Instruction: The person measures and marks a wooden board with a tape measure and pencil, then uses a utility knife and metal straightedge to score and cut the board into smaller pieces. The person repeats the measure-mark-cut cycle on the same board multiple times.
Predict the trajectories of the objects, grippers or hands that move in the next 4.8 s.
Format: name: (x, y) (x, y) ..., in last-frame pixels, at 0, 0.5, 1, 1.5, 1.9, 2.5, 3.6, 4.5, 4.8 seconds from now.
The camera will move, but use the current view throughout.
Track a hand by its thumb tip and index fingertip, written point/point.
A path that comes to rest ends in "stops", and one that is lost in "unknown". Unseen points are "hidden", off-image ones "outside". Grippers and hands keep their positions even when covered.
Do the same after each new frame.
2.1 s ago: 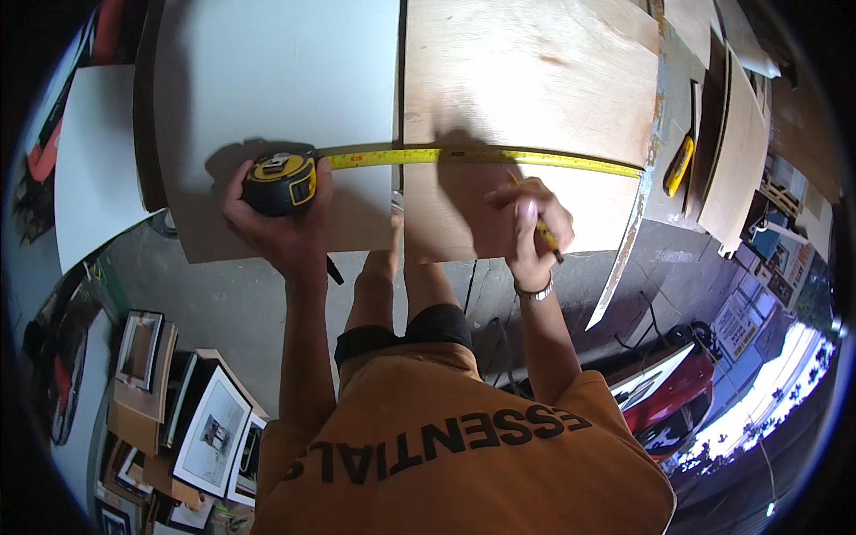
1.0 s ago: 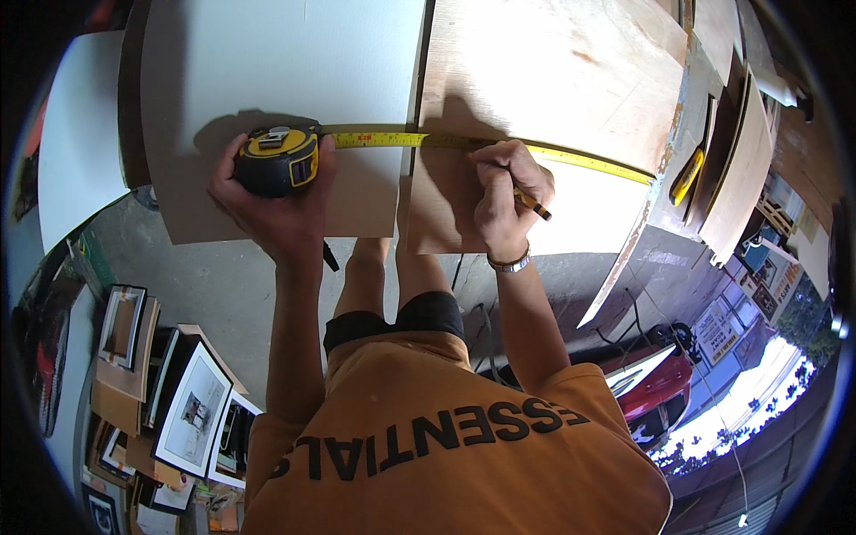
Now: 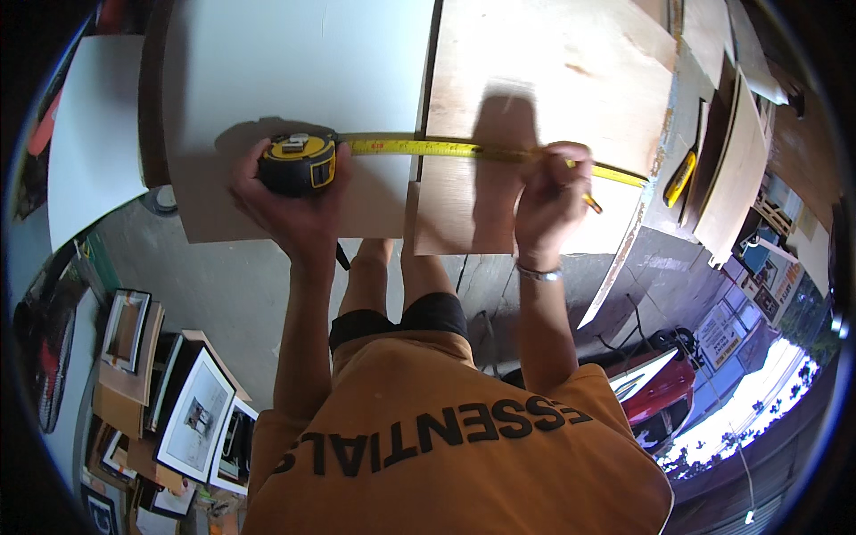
yellow and black tape measure: (298, 163) (364, 152) (656, 159) (705, 90) stops
yellow and black pencil: (583, 191) (666, 136) (705, 109) (726, 94) (706, 54) stops
square plywood board: (546, 114) (546, 114) (514, 93) (484, 97) outside (445, 58) (447, 66) stops
yellow utility knife: (679, 177) (679, 177) (679, 177) (679, 177) (680, 160) (606, 256) (512, 283) (508, 287) (509, 290)
rusty metal straightedge: (659, 160) (659, 160) (659, 160) (659, 160) (659, 160) (652, 146) (589, 82) (574, 97) (577, 87)
left hand: (346, 155)/(265, 146) (431, 150)/(330, 103) (480, 234)/(429, 203) (390, 252)/(357, 217) unknown
right hand: (569, 169)/(552, 152) (762, 415)/(774, 372) (629, 161)/(632, 136) (708, 98)/(717, 79) (646, 164)/(667, 160) (592, 265)/(606, 256) (494, 280)/(527, 263) (498, 280)/(525, 259) (502, 276)/(525, 261)

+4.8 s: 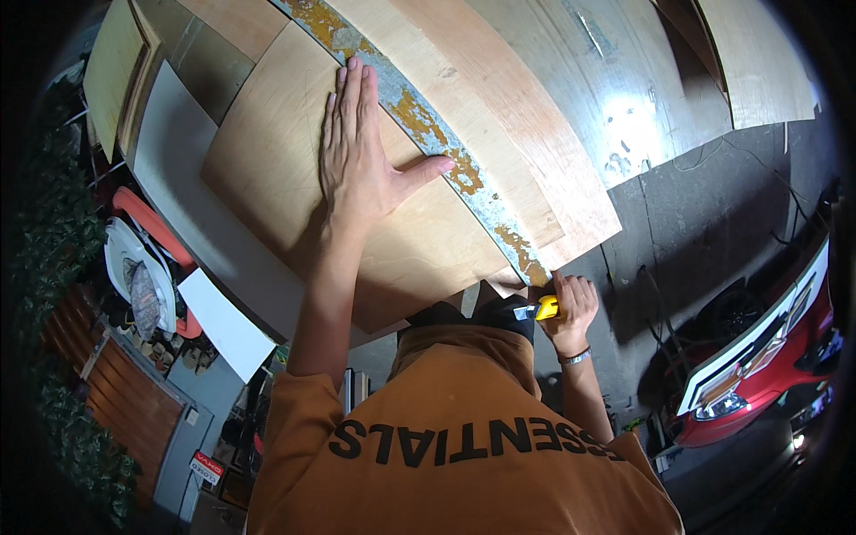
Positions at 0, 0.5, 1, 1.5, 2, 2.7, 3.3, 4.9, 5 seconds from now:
yellow utility knife: (543, 309) (641, 282) (472, 59) (343, 4) (377, 34) (557, 273) (345, 0) (352, 8) (370, 27)
rusty metal straightedge: (425, 130) (443, 151) (398, 119) (386, 129) (402, 142) (411, 138) (398, 142) (418, 153) (421, 149)
left hand: (451, 159)/(367, 65) (451, 157)/(372, 71) (473, 172)/(393, 78) (491, 174)/(396, 78) (489, 172)/(401, 77) (484, 168)/(400, 73) (487, 167)/(392, 74) (491, 175)/(399, 79) (487, 168)/(398, 75)
right hand: (539, 295)/(555, 271) (623, 300)/(636, 274) (480, 81)/(487, 49) (365, 4)/outside (395, 40)/(403, 27) (573, 280)/(574, 243) (364, 2)/outside (369, 11)/outside (391, 31)/(386, 14)

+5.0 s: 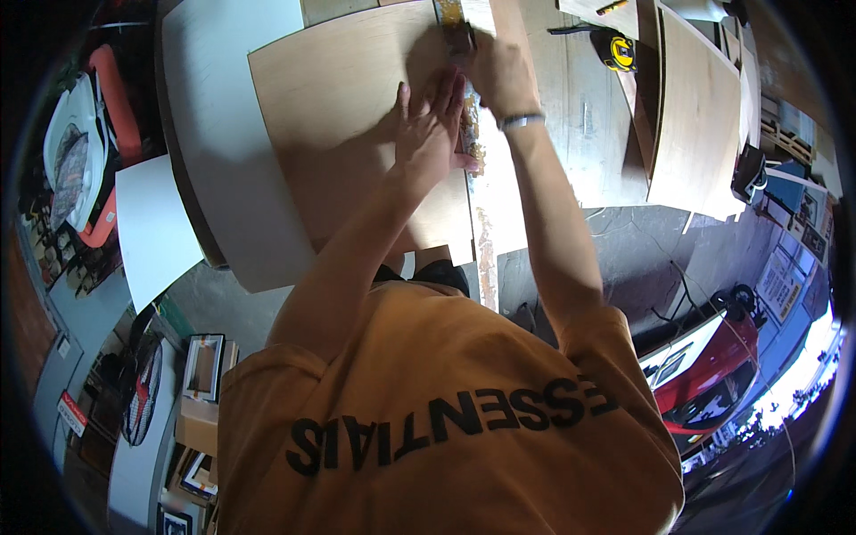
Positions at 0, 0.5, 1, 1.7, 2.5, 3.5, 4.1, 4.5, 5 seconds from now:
yellow utility knife: (471, 40) (492, 248) (526, 265) (500, 74) (484, 24) (494, 124) (507, 246) (474, 10) (474, 8)
rusty metal straightedge: (472, 134) (473, 135) (513, 105) (542, 77) stops
left hand: (476, 168)/(458, 78) (468, 162)/(456, 72) (520, 120)/(482, 65) (445, 79)/(440, 49) (453, 79)/(440, 47) (448, 71)/(439, 38) (445, 66)/(435, 33) (448, 73)/(435, 45) (449, 71)/(439, 40)
right hand: (470, 48)/(472, 34) (496, 260)/(503, 234) (514, 268)/(531, 259) (489, 84)/(504, 40) (475, 12)/(487, 27) (495, 134)/(500, 141) (508, 239)/(516, 243) (479, 16)/(480, 26) (475, 10)/(480, 24)

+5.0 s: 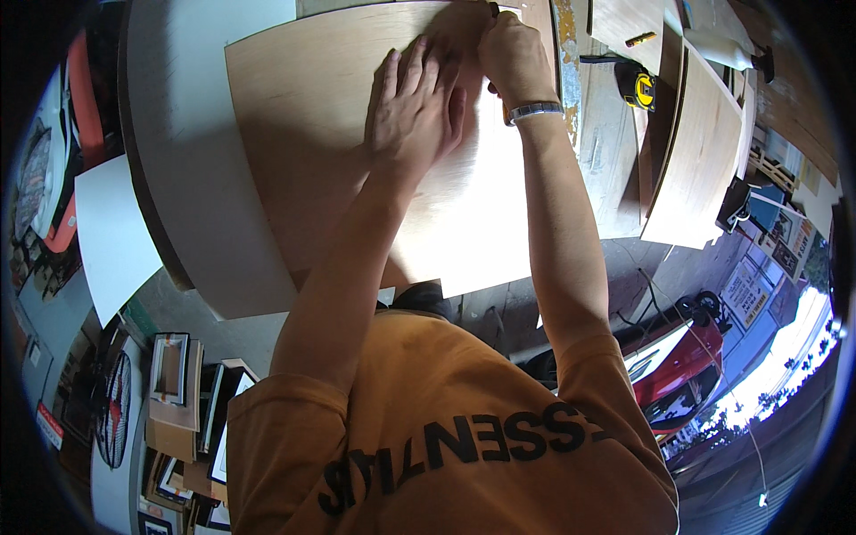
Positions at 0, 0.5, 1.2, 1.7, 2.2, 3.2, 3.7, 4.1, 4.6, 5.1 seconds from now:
square plywood board: (385, 140) (385, 140) (385, 140) (385, 140) (385, 140) (385, 140) (379, 141) (373, 148) (366, 143) (324, 140)
yellow utility knife: (494, 16) (508, 69) (488, 272) (496, 20) (493, 16) (576, 224) (593, 170) stops
left hand: (460, 89)/(453, 49) (458, 88)/(454, 49) (454, 77)/(444, 36) (454, 88)/(444, 53) (457, 88)/(453, 49) (438, 79)/(437, 39) (275, 213)/(264, 215) (264, 218)/(273, 222) (253, 246)/(263, 252) (233, 265)/(238, 264)
right hand: (496, 19)/(495, 34) (487, 24)/(500, 30) (488, 281)/(494, 287) (496, 22)/(499, 34) (492, 19)/(485, 31) (558, 230)/(569, 222) (491, 188)/(511, 175) (509, 177)/(481, 173) (501, 186)/(513, 199) (545, 182)/(546, 197)

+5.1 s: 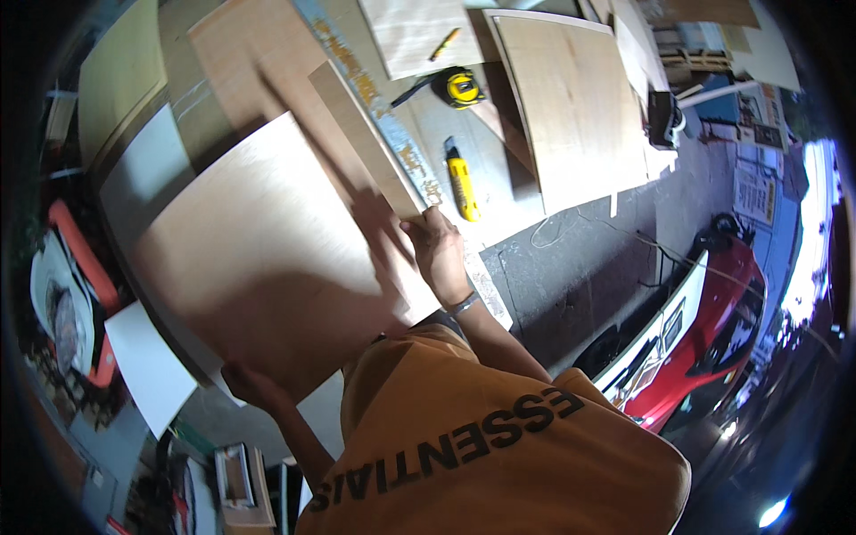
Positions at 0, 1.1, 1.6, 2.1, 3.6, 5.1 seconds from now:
square plywood board: (267, 254) (292, 243) (289, 240) (291, 244) (290, 243) (658, 255)
yellow utility knife: (460, 182) (459, 166) (323, 104) (326, 115) (468, 184) (468, 184)
narrow plywood strip: (374, 150) (640, 112) stops
white sheet with handwritten notes: (144, 187) (144, 187) (144, 187) (144, 187) (144, 187) (211, 238)
left hand: (231, 358)/(239, 359) (268, 317)/(251, 320) (362, 210)/(336, 185) (363, 209)/(338, 185) (287, 313)/(275, 310) (225, 364)/(219, 361)
right hand: (415, 218)/(424, 228) (456, 179)/(469, 155) (340, 119)/(331, 97) (340, 123)/(330, 113) (406, 246)/(409, 212) (668, 344)/(667, 336)

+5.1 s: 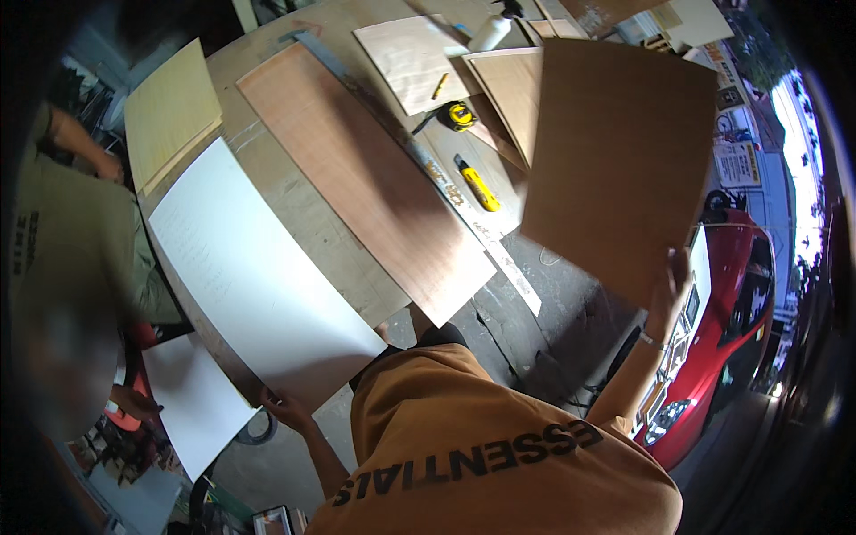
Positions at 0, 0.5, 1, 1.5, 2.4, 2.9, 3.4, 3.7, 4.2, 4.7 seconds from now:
yellow and black pencil: (440, 87) (440, 87) (440, 87) (440, 87) (440, 87) (447, 81) (357, 168) (290, 252) (246, 262) (239, 261)
square plywood board: (618, 167) (673, 98) (420, 94) (292, 158) (199, 95) (199, 95) hidden hidden hidden hidden
white sheet with handwritten notes: (254, 274) (252, 275) (245, 289) (245, 289) (249, 290) (262, 285) (275, 273) (273, 268) (257, 271) (257, 271)
left hand: (274, 387)/(266, 387) (310, 350)/(300, 346) (456, 150)/(435, 150) (230, 224)/(238, 217) (281, 390)/(270, 394) (311, 383)/(293, 388) (305, 398)/(292, 402) (284, 348)/(265, 339) (293, 340)/(273, 329) (292, 340)/(273, 330)
right hand: (666, 248)/(663, 244) (691, 195)/(694, 189) (518, 179)/(502, 149) (401, 126)/(393, 131) (408, 159)/(403, 154) (448, 87)/(451, 82) (413, 106)/(403, 107) (289, 245)/(287, 243) (251, 262)/(248, 258) (246, 256)/(244, 253)

